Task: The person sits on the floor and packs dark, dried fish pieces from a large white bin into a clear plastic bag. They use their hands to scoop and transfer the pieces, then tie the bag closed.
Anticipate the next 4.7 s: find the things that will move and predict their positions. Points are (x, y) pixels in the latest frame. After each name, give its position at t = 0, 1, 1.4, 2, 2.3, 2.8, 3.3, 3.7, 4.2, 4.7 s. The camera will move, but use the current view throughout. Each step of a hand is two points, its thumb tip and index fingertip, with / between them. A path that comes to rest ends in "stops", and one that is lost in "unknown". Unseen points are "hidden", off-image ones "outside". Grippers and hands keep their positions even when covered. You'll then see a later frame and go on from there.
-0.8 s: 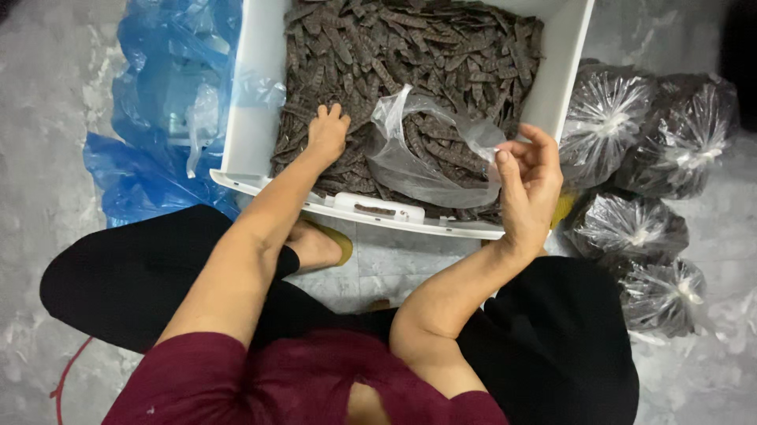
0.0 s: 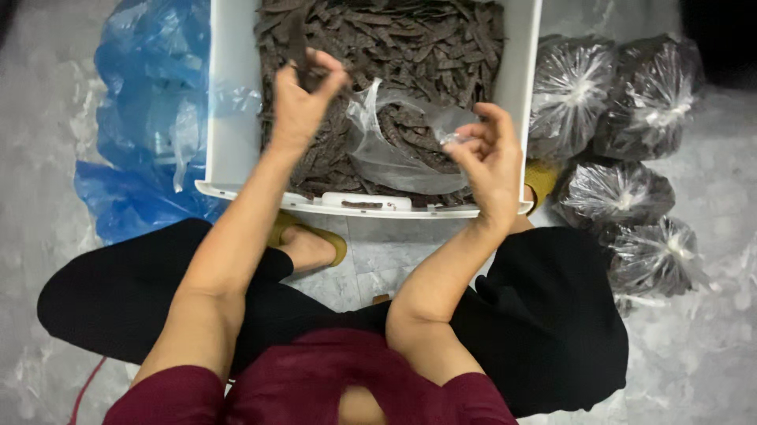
left hand: (341, 76)/(336, 74) (409, 129)/(415, 111) (312, 144)/(308, 126) (302, 102)/(294, 90) (316, 173)/(279, 115) (304, 136)/(299, 124) (321, 152)/(314, 135) (303, 117)/(294, 103) (397, 143)/(402, 136) (415, 118)/(414, 100)
right hand: (450, 146)/(475, 109) (479, 130)/(497, 108) (480, 121)/(498, 101) (478, 129)/(496, 109) (472, 129)/(488, 109) (473, 130)/(490, 108) (468, 129)/(484, 107) (467, 130)/(481, 106) (468, 131)/(483, 107) (472, 136)/(486, 113)

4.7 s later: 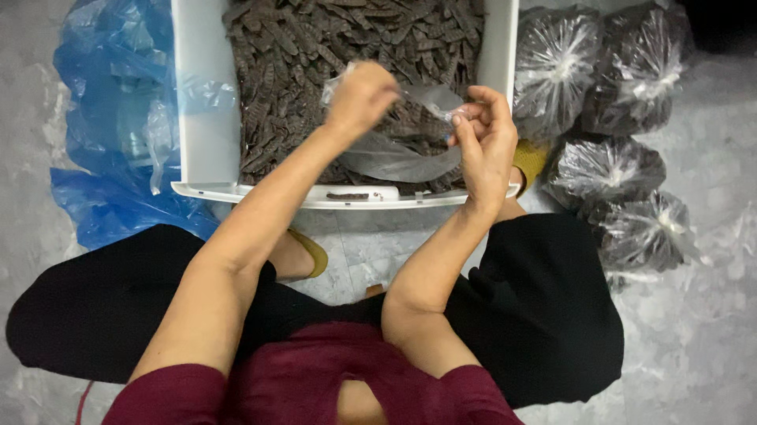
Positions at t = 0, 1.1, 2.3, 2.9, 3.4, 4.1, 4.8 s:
clear plastic bag: (400, 136) (382, 95) (354, 120) (355, 113) (359, 117) (300, 111) (289, 131)
blue hanging scale: hidden hidden (448, 130) (401, 50) (362, 70) outside outside
left hand: (398, 100)/(397, 82) (331, 34)/(331, 29) (381, 70)/(374, 58) (392, 49)/(398, 73) (396, 87)/(405, 86) outside/(369, 26) outside/(364, 22)
right hand: (456, 116)/(469, 90) (439, 59)/(462, 21) (458, 117)/(472, 103) (442, 52)/(447, 26) (413, 57)/(416, 32) outside outside

